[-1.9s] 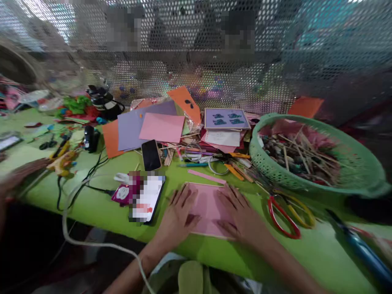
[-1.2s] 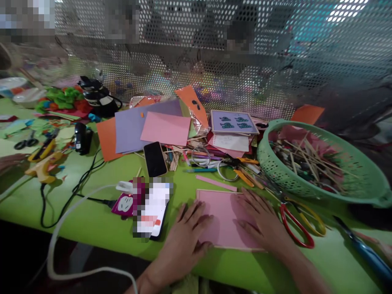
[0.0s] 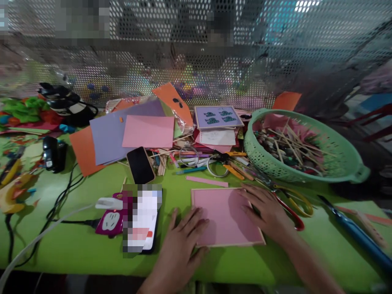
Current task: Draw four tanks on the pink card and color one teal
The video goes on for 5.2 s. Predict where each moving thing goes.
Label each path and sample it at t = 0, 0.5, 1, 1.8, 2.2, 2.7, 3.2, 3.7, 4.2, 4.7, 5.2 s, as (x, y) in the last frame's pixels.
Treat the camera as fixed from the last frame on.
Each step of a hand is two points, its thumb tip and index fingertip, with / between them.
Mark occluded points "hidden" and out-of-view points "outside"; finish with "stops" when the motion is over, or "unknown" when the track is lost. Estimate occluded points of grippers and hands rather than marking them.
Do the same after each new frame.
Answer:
scissors with red and yellow handles: (287, 200) (287, 200) (283, 197) (289, 201) (309, 211) (316, 218) stops
left hand: (198, 242)/(211, 221) (196, 233)/(213, 224) (195, 233)/(210, 228) (195, 234)/(210, 232) (197, 233)/(212, 231) (197, 238)/(213, 234) (203, 244)/(215, 235) (204, 248)/(214, 234) (203, 249)/(213, 234) (201, 242)/(213, 233) (202, 245)/(213, 233)
right hand: (244, 203)/(236, 191) (295, 195)/(288, 189) (288, 206)/(284, 191) (294, 212)/(293, 196) (316, 223)/(310, 207) (252, 174)/(246, 171) (253, 178)/(249, 177) (253, 180)/(249, 178) (253, 181)/(250, 179) (257, 184)/(250, 178) (242, 170)/(235, 171)

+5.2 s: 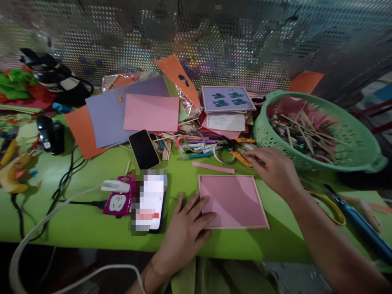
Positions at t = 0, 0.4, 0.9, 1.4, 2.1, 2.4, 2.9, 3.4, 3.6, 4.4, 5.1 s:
pink card with wooden stick border: (232, 202) (232, 202) (232, 202) (232, 202) (232, 202) (232, 202) (236, 204) (244, 199) (245, 199) (241, 199) (241, 199)
white marker with black tip: hidden hidden hidden (219, 150) (263, 227) (267, 229) (297, 211) (293, 202) (294, 202) (254, 197) (252, 198)
black marker cap: hidden hidden hidden (202, 156) (233, 233) (236, 234) hidden hidden hidden (223, 228) (222, 229)
left hand: (205, 227)/(217, 216) (210, 231)/(216, 218) (213, 234)/(219, 220) (212, 232)/(220, 219) (236, 235)/(232, 229) (240, 236)/(232, 236) (215, 227)/(217, 228) (220, 228)/(222, 227) (221, 228)/(225, 226) (224, 229)/(228, 226) (225, 230)/(228, 225)
right hand: (250, 157)/(242, 158) (209, 147)/(207, 151) (207, 149)/(203, 149) (219, 151)/(216, 152) (257, 228)/(247, 228) (263, 226)/(252, 231) (300, 206)/(287, 208) (295, 198)/(283, 198) (293, 196)/(282, 197) (242, 194)/(244, 195) (239, 194)/(243, 195)

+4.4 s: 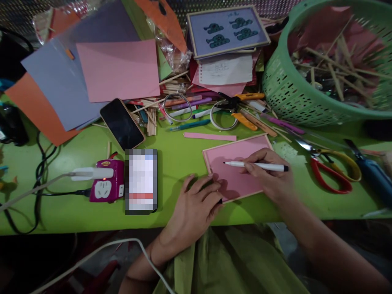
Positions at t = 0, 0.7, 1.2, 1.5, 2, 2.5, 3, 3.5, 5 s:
white marker with black tip: (256, 166) (253, 167) (252, 167) (251, 166) (250, 167) (254, 166) (260, 164) (265, 163) (258, 165)
right hand: (242, 164)/(245, 164) (238, 165)/(243, 165) (238, 164)/(242, 165) (237, 165)/(240, 165) (235, 166)/(241, 166) (238, 164)/(244, 164) (243, 160)/(251, 162) (249, 158)/(254, 161) (242, 162)/(247, 164)

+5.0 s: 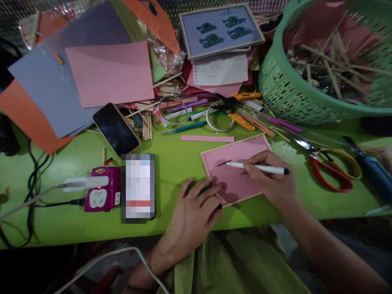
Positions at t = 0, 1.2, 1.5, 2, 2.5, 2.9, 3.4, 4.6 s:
white marker with black tip: (257, 167) (260, 170) (254, 172) (252, 173) (252, 173) (256, 172) (264, 169) (276, 164)
right hand: (241, 165)/(246, 166) (244, 167)/(249, 168) (237, 172)/(244, 171) (237, 172)/(243, 172) (236, 173)/(242, 173) (239, 171)/(245, 170) (247, 165)/(253, 167) (263, 158)/(265, 162)

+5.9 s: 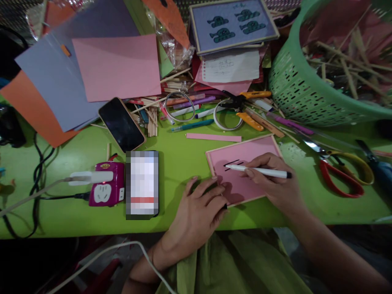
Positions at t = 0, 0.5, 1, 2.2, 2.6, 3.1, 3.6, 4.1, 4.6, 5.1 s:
white marker with black tip: (258, 170) (257, 170) (257, 172) (276, 165) (275, 165) (276, 165) (278, 166) (281, 168) (283, 164) (275, 160)
right hand: (242, 169)/(247, 169) (242, 171)/(246, 169) (240, 171)/(246, 171) (260, 160)/(265, 162) (258, 161)/(264, 163) (258, 160)/(263, 163) (261, 160)/(267, 163) (263, 160)/(270, 165) (267, 159)/(271, 161) (263, 158)/(261, 155)

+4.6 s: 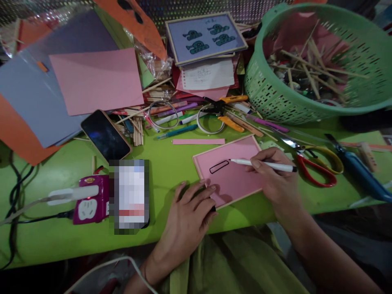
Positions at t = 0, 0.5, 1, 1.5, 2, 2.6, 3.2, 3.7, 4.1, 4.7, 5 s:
white marker with black tip: (263, 165) (255, 162) (248, 163) (244, 166) (244, 167) (241, 167) (240, 165) (242, 163) (245, 162) (249, 163) (252, 163)
right hand: (249, 161)/(253, 163) (244, 161)/(244, 158) (236, 162)/(241, 162) (232, 167)/(238, 167) (231, 168)/(237, 168) (230, 167)/(235, 167) (227, 166)/(235, 166) (228, 163)/(237, 163) (230, 162)/(240, 162) (235, 160)/(244, 162) (237, 161)/(246, 163)

